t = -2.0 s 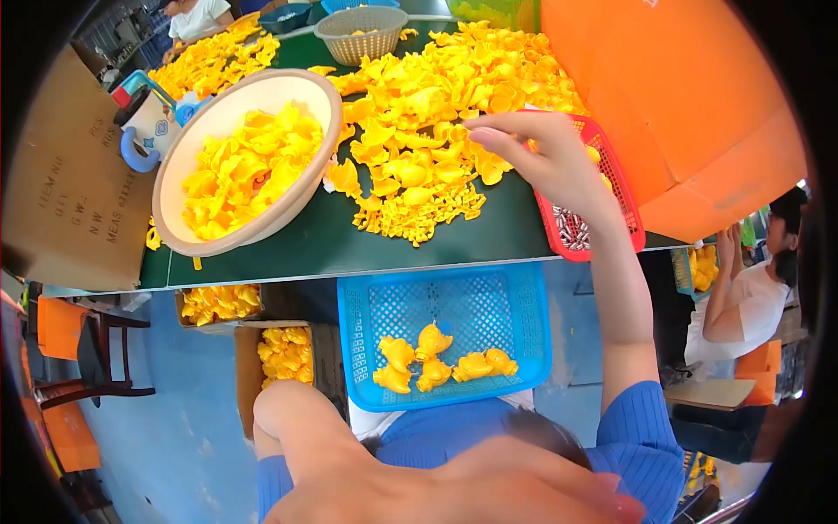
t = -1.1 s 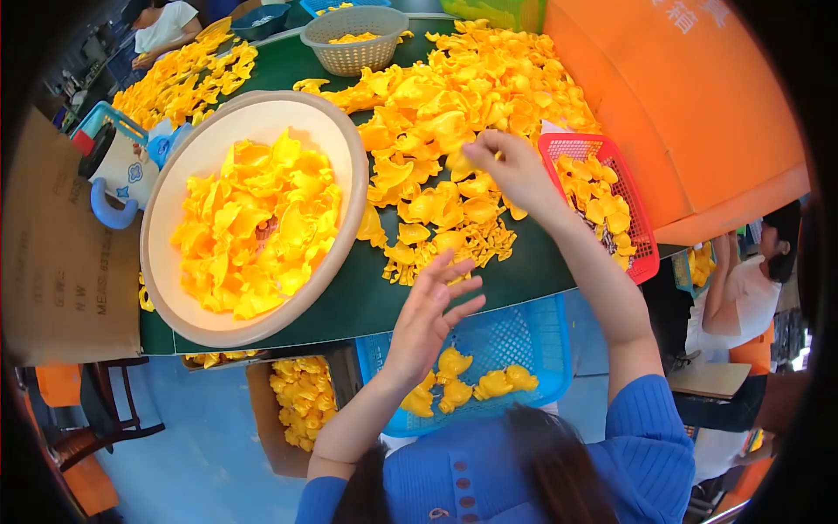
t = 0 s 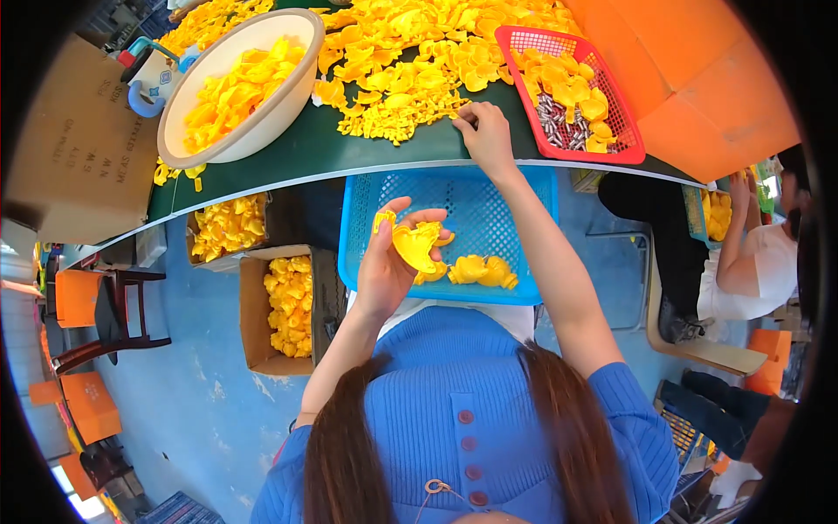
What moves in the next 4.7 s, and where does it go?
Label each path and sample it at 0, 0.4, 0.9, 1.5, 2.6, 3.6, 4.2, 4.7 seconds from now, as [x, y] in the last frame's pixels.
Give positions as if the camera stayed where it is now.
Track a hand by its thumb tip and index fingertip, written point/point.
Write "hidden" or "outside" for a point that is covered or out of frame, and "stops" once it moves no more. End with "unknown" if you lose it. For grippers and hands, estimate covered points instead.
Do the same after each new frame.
yellow plastic toy shell half: [416, 245] [405, 234] [413, 247] [415, 230] [416, 236] [432, 251] [431, 249] [427, 241]
small yellow plastic peg: [454, 115] [454, 142] [431, 232] hidden hidden hidden hidden hidden
small silver metal pin: hidden hidden hidden hidden [544, 116] [463, 230] [456, 234] [455, 225]
left hand: [379, 218]/[409, 201] [426, 248]/[401, 192] [449, 265]/[409, 205] [428, 240]/[410, 198] [426, 243]/[421, 208] [453, 273]/[440, 218] [442, 266]/[441, 220] [424, 241]/[429, 212]
right hand: [457, 124]/[463, 117] [464, 153]/[463, 147] [440, 243]/[438, 231] [470, 224]/[451, 211] [544, 120]/[547, 115] [474, 242]/[467, 228] [468, 244]/[460, 233] [476, 220]/[470, 209]

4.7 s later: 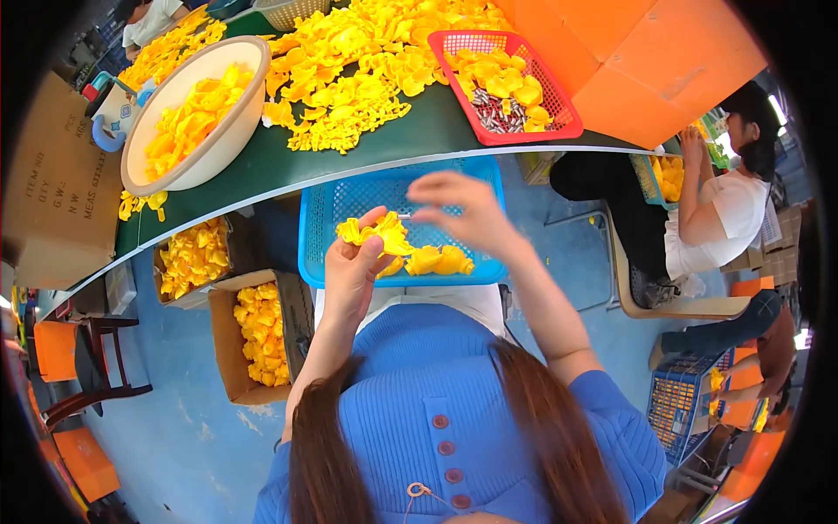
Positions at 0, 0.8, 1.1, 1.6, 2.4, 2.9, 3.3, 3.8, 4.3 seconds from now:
small yellow plastic flap: hidden [531, 81] [524, 86] [409, 223] [392, 221] [394, 215] [390, 218] [391, 215] [385, 219]
right hand: [424, 210]/[417, 200] [533, 79]/[534, 77] [528, 91]/[524, 84] [413, 217]/[414, 211] [404, 214]/[406, 209] [408, 210]/[414, 208] [404, 211]/[410, 209] stops

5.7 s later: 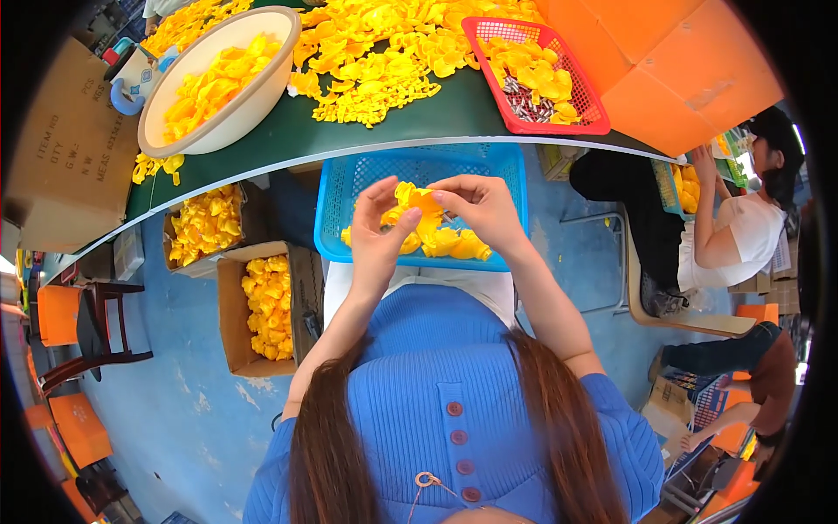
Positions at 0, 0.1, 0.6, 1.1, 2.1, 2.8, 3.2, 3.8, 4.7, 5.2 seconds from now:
yellow plastic toy shell half: [416, 211] [415, 210] [406, 209] [354, 186] [346, 186] [383, 196] [391, 201] [397, 210] [401, 213] [418, 217]
small silver metal pin: hidden hidden [426, 227] [373, 204] [357, 201] [391, 217] [400, 228] [402, 231] [394, 232] [399, 221]
yellow plastic toy cover half: hidden hidden hidden hidden [305, 49] [452, 119] [444, 127] [407, 183] [401, 200] [420, 211]
left hand: [417, 212]/[405, 191] [410, 213]/[392, 185] [431, 230]/[403, 181] [363, 200]/[341, 165] [351, 199]/[327, 163] [386, 212]/[371, 172] [393, 218]/[386, 174] [391, 214]/[395, 186] [385, 208]/[395, 188] [378, 201]/[403, 190]
right hand: [436, 197]/[428, 191] [435, 196]/[427, 190] [423, 185]/[419, 188] [359, 164]/[366, 168] [308, 32]/[300, 35] [455, 116]/[452, 94] [451, 136]/[447, 112] [418, 207]/[406, 168] [405, 232]/[397, 185] [413, 233]/[406, 189]

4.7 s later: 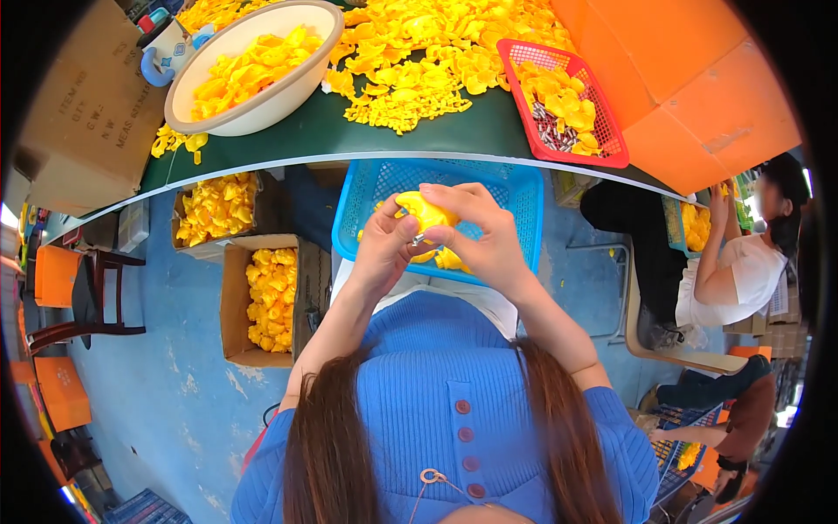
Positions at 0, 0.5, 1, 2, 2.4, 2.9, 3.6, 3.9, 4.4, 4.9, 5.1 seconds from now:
yellow plastic toy shell half: [424, 221] [439, 228] [442, 233] [442, 233] [463, 249] [463, 242] [441, 248] [454, 220] [454, 203] stops
small silver metal pin: [418, 240] [422, 230] [410, 230] [428, 215] [451, 237] [439, 225] hidden hidden hidden hidden hidden
yellow plastic toy cover half: [427, 210] [442, 222] [441, 229] [445, 231] [466, 246] [464, 240] [441, 245] [454, 218] [454, 203] stops
left hand: [412, 215]/[421, 197] [404, 207]/[428, 200] [449, 256]/[446, 195] [446, 256]/[431, 231] [457, 274]/[440, 259] [461, 270]/[450, 249] [439, 240]/[457, 238] [443, 229]/[458, 234] [436, 244]/[436, 230] [435, 245]/[436, 236] [431, 230]/[430, 210]
right hand: [428, 241]/[427, 195] [435, 243]/[436, 199] [437, 254]/[451, 208] [472, 233]/[459, 216] [452, 256]/[459, 231] [491, 230]/[470, 220] [463, 234]/[469, 227] [478, 202]/[476, 206] [433, 103]/[444, 104] [409, 8]/[414, 4] outside/[407, 6]

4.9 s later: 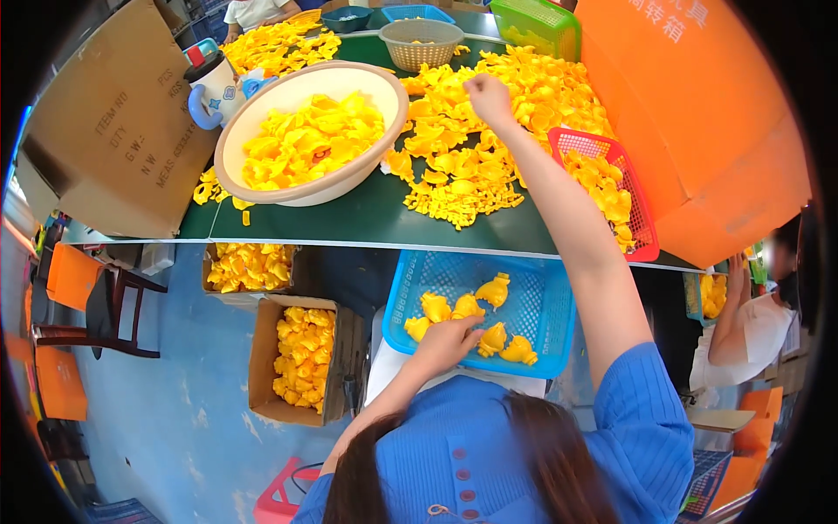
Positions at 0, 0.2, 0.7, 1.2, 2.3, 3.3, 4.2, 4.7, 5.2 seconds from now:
yellow plastic toy shell half: [457, 89] [460, 93] [386, 295] [284, 324] [280, 346] [467, 341] hidden hidden hidden
left hand: [480, 334]/[480, 323] [479, 323]/[479, 302] [414, 334]/[377, 258] [230, 384]/[313, 291] [246, 334]/[323, 321] [475, 342]/[470, 329] [479, 378]/[477, 361] [478, 373]/[478, 361] [498, 363]/[491, 362]
right hand: [466, 87]/[470, 82] [475, 88]/[472, 93] [442, 323]/[440, 318] [419, 380]/[410, 373] [289, 425]/[287, 404] [500, 198]/[507, 188] [500, 184]/[498, 176] [498, 194]/[495, 186] [487, 206]/[484, 194]

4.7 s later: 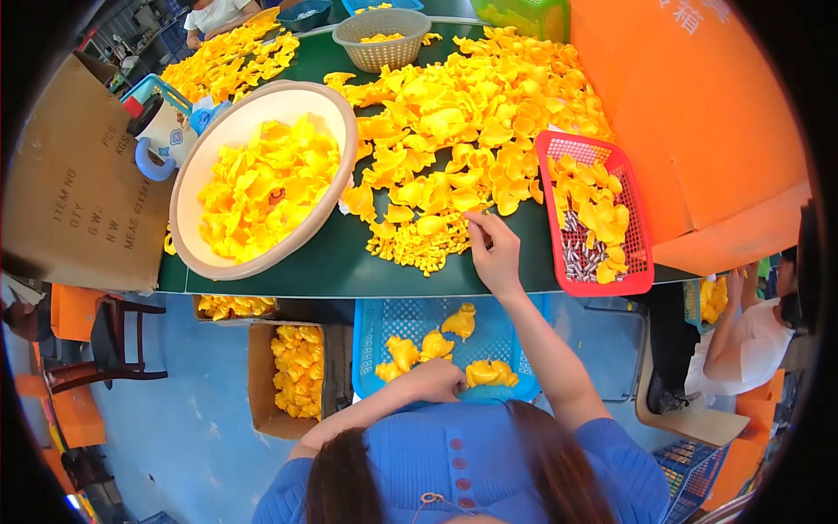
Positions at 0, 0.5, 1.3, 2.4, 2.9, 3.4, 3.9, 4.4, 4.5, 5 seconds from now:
left hand: [460, 403]/[461, 388] [479, 394]/[473, 391] [463, 416]/[473, 400] [440, 432]/[437, 425] [435, 438]/[421, 426] [439, 440]/[437, 439] [443, 428]/[442, 421] [436, 420]/[444, 408] [434, 415]/[443, 404] [415, 431]/[413, 422]
right hand: [472, 226]/[468, 218] [459, 243]/[455, 231] [462, 234]/[459, 226] [464, 221]/[463, 211] [463, 219]/[461, 211] [468, 219]/[466, 213] [470, 220]/[468, 212] [439, 108]/[452, 100] [440, 110]/[457, 101] [455, 110]/[462, 109]

